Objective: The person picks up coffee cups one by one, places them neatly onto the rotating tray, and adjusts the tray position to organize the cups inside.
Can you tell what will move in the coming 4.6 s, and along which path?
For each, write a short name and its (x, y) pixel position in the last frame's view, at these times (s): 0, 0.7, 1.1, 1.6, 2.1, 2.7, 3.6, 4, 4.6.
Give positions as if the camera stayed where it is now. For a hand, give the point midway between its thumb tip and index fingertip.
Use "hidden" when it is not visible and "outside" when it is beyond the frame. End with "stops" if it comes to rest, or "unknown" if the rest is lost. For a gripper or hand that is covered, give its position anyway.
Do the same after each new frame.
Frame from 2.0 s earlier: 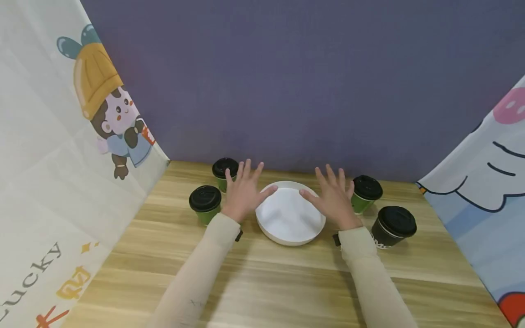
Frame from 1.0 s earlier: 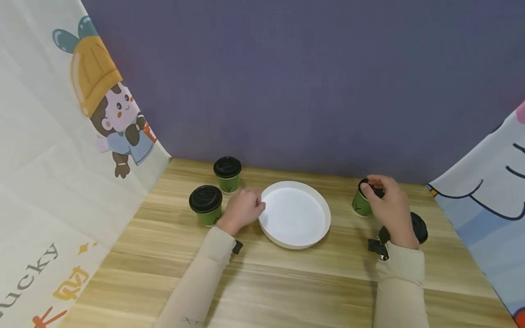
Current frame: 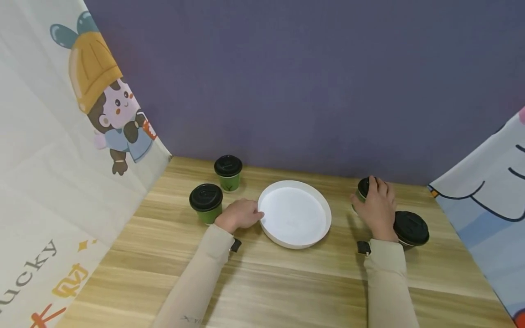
green paper cup with black lid: (366, 196) (362, 203) (359, 205) (357, 206) (354, 200) (351, 188) (325, 193) (311, 196) (294, 201)
right hand: (367, 186) (365, 191) (364, 192) (363, 192) (362, 186) (358, 178) (331, 186) (314, 190) (295, 196)

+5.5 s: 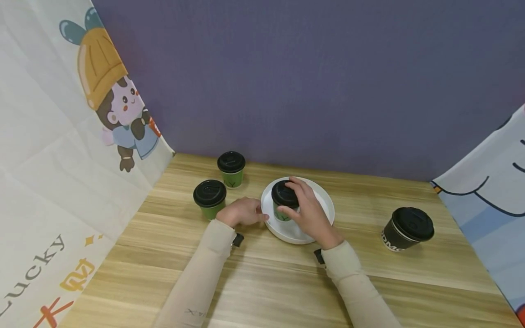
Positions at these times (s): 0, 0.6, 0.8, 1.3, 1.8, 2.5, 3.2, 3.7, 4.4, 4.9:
black paper cup with black lid: (408, 229) (408, 229) (408, 229) (408, 229) (408, 229) (408, 229) (408, 229) (407, 231) (398, 227) (388, 216)
left hand: (267, 219) (267, 218) (266, 218) (270, 212) (269, 207) (265, 205) (264, 207) (267, 215) stops
right hand: (285, 197) (285, 194) (285, 194) (312, 181) (345, 175) (398, 179) (413, 193) (408, 211) (402, 211) (399, 202)

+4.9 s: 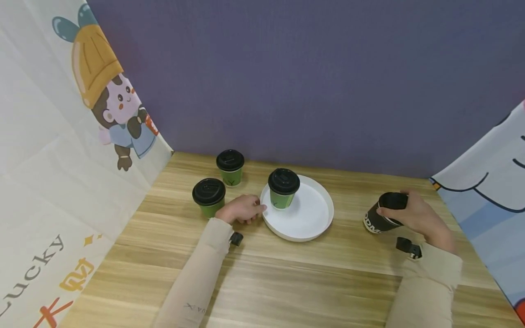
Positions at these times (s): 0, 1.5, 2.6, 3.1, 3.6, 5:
black paper cup with black lid: (386, 212) (347, 193) (312, 203) (300, 207) (293, 211) (286, 204)
right hand: (397, 199) (356, 181) (313, 196) (301, 201) (291, 207) (282, 201)

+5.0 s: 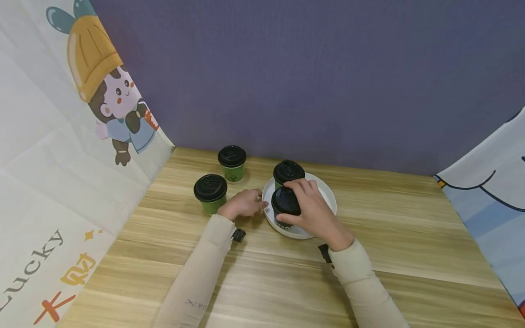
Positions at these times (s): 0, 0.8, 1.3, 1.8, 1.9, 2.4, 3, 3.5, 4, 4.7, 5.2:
black paper cup with black lid: (287, 207) (269, 210) stops
green paper cup with black lid: (212, 193) (212, 193) (212, 193) (212, 193) (212, 193) (212, 193) (212, 193) (212, 193) (210, 196) (219, 196) (228, 194)
left hand: (268, 203) (267, 204) (267, 202) (263, 203) (264, 202) (262, 194) (256, 173) (222, 167) (220, 187) (228, 188) (236, 186)
right hand: (283, 203) (308, 184) (334, 189) (338, 204) (337, 206) (336, 210) (336, 212) (336, 214) (336, 214) (336, 208) (336, 204)

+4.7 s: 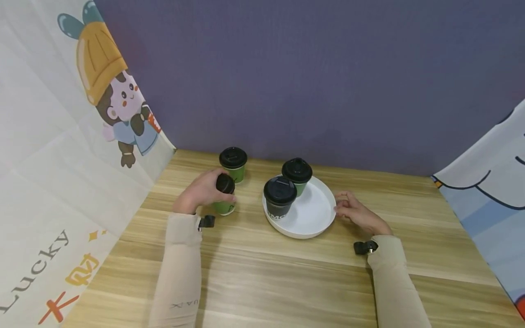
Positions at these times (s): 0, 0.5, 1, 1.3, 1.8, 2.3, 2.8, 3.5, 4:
green paper cup with black lid: (223, 195) (232, 193) (236, 194) (237, 193) (241, 193) (241, 192) (243, 191) (247, 191) (253, 189)
left hand: (234, 187) (242, 184) (247, 185) (248, 185) (251, 184) (252, 184) (253, 183) (258, 183) (263, 181)

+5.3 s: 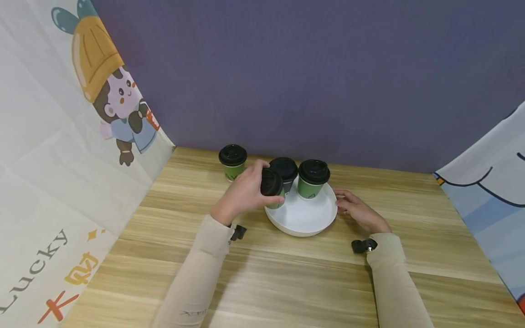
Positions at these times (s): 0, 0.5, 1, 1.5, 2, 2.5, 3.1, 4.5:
green paper cup with black lid: (272, 187) (274, 191) (278, 194) (279, 196) (278, 201) (278, 200) stops
left hand: (278, 183) (282, 187) (287, 190) (289, 192) (287, 198) (287, 195) (290, 195) (244, 166)
right hand: (338, 198) (336, 200) (336, 196) (336, 198) (334, 205) stops

